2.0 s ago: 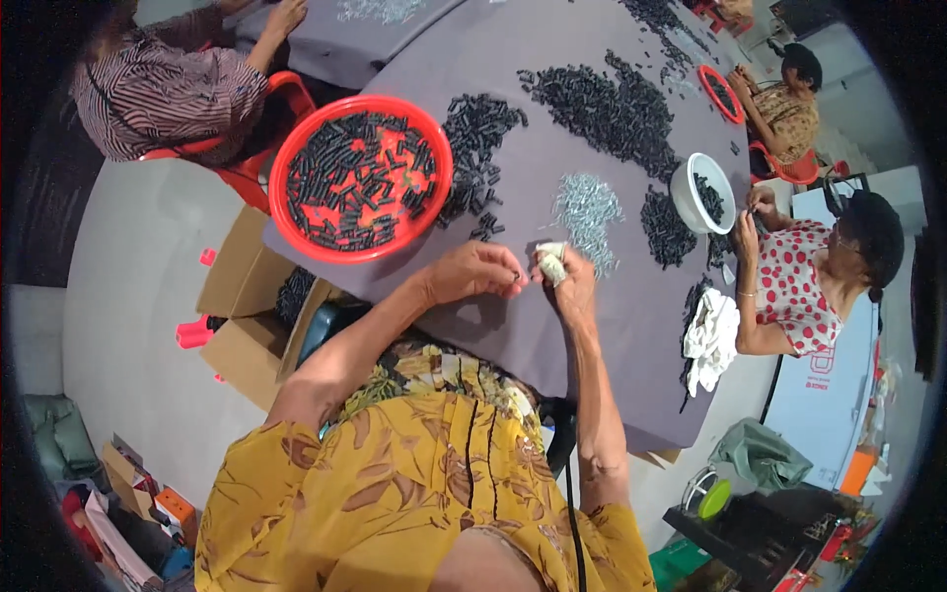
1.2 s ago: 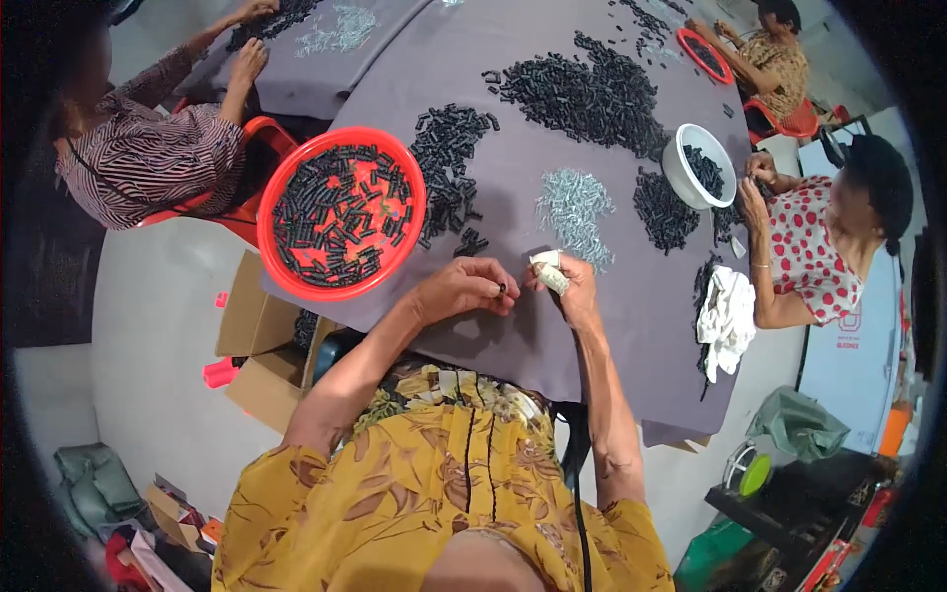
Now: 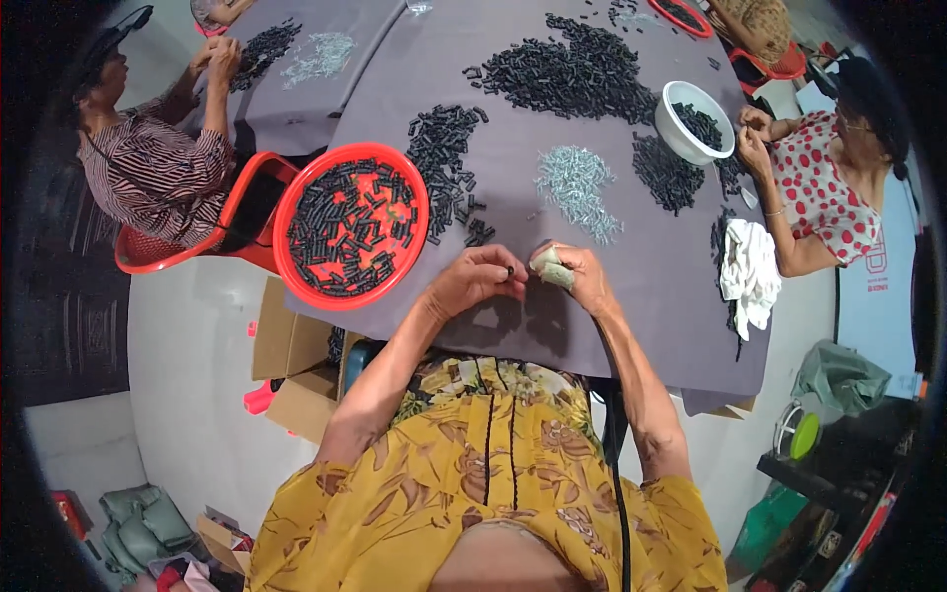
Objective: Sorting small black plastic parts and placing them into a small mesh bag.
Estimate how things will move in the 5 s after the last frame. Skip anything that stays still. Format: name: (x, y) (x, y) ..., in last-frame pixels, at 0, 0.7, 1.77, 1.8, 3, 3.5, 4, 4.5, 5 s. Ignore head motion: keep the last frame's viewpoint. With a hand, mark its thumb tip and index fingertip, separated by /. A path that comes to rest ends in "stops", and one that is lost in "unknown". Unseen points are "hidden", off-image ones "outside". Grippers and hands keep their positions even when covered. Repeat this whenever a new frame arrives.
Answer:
small black plastic tube: (509, 271) (504, 268) (500, 268) stops
left hand: (503, 272)/(512, 268) (498, 270)/(506, 268) (492, 269)/(504, 267) (492, 269)/(503, 267) (488, 265)/(495, 265) (486, 266)/(493, 263) (485, 266)/(493, 262) (483, 264)/(493, 260) (490, 266)/(498, 266)
right hand: (542, 269)/(538, 272) (560, 270)/(550, 271) (617, 389)/(597, 379) (619, 390)/(596, 380) (646, 393)/(628, 380) (673, 357)/(671, 344) (659, 328)/(655, 316) (645, 304)/(641, 286) (628, 285)/(615, 273)

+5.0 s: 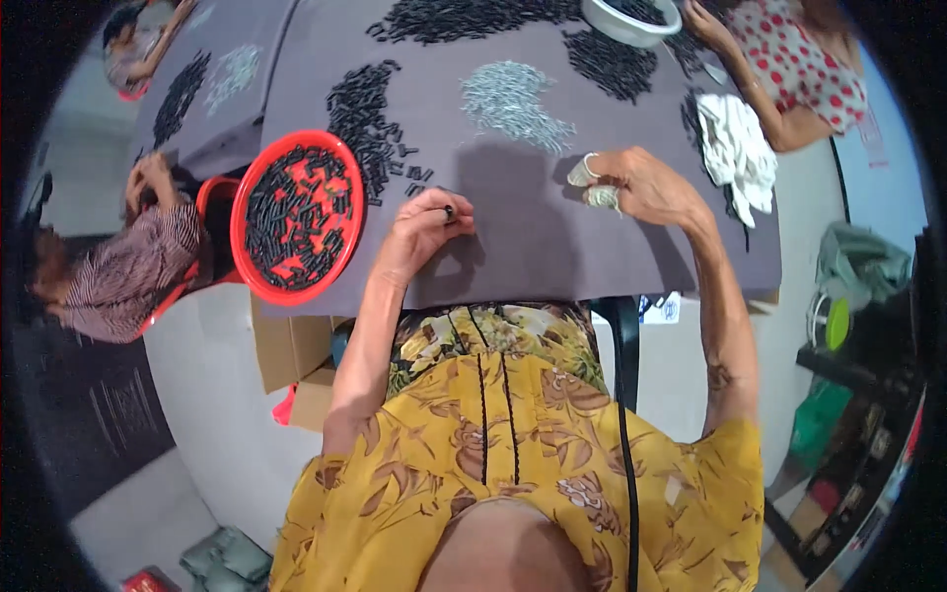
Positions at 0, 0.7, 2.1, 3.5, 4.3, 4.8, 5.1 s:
small black plastic tube: (447, 212) (470, 223) (421, 85) (451, 77) (467, 84) (461, 88) (468, 93)
left hand: (440, 213)/(450, 210) (465, 228)/(474, 221) (416, 93)/(424, 84) (450, 85)/(446, 74) (450, 103)/(463, 81) (441, 103)/(458, 84) (451, 110)/(467, 91)
right hand: (602, 193)/(584, 182) (462, 157)/(443, 148) (444, 90)/(440, 80) (475, 76)/(472, 70) (488, 82)/(479, 58) (485, 87)/(470, 60) (484, 93)/(476, 64)

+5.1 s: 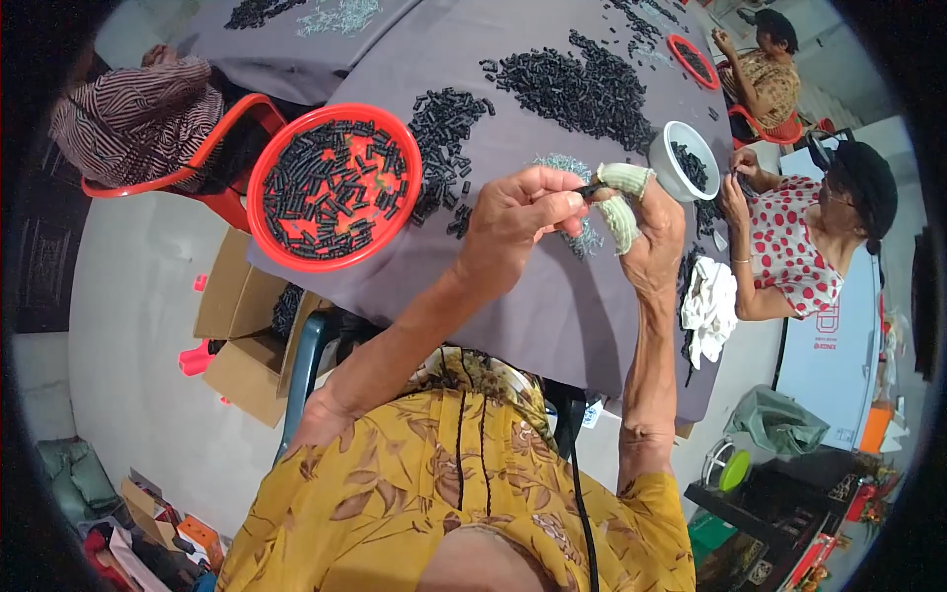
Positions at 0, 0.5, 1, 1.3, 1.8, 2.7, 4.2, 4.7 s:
small black plastic tube: (586, 191) (598, 192) (594, 193) (597, 192) (594, 189) (583, 188) (558, 188) (562, 173)
left hand: (572, 197)/(582, 187) (580, 201)/(591, 192) (578, 202)/(587, 193) (584, 201)/(592, 190) (578, 196)/(588, 188) (573, 206)/(587, 192) (551, 173)/(563, 182) (548, 160)/(564, 171)
right hand: (596, 198)/(602, 175) (606, 195)/(607, 179) (603, 200)/(607, 179) (605, 202)/(610, 178) (609, 187)/(605, 175) (594, 193)/(597, 176) (556, 202)/(569, 172) (554, 187)/(570, 161)

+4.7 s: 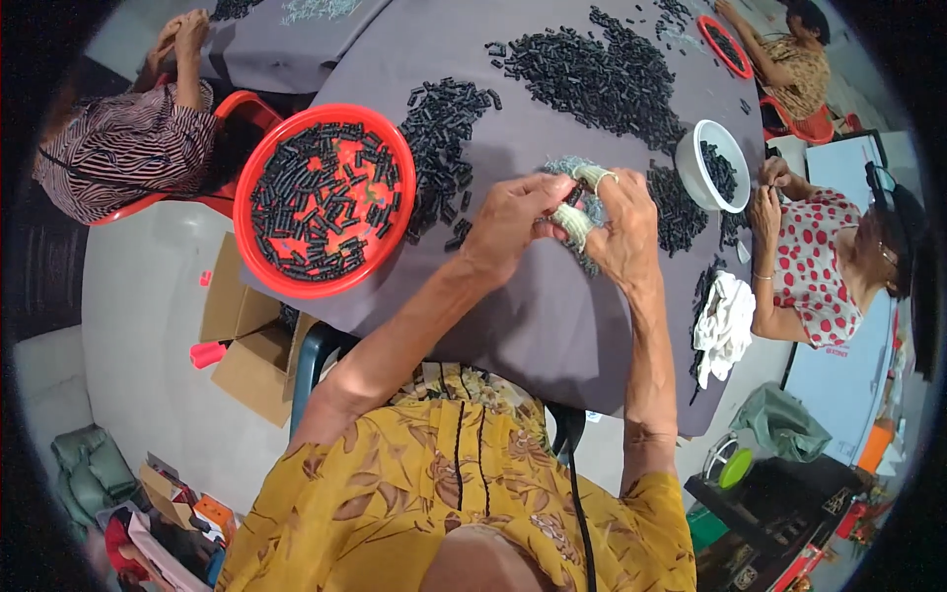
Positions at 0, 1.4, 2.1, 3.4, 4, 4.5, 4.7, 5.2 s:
left hand: (557, 179)/(576, 189) (568, 198)/(565, 197) (560, 196)/(563, 198) (551, 189)/(566, 194) (547, 186)/(566, 190) (549, 188)/(563, 193) (547, 186)/(566, 189) (545, 182)/(562, 192)
right hand: (563, 210)/(584, 180) (574, 208)/(580, 182) (575, 207)/(581, 191) (561, 207)/(584, 201) (561, 208)/(574, 193) stops

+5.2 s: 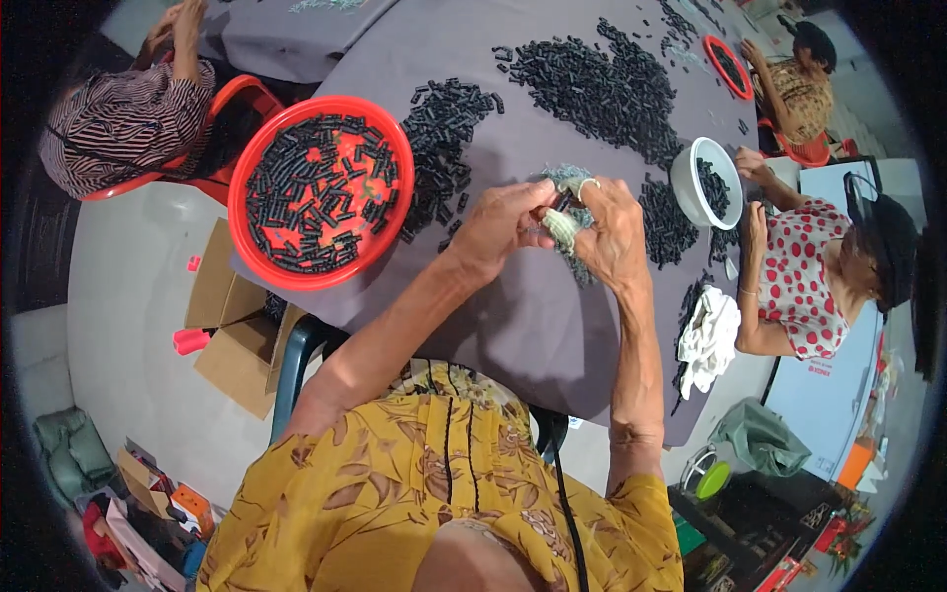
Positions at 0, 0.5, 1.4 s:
left hand: (544, 187)/(560, 199) (558, 202)/(563, 208) (555, 201)/(560, 212)

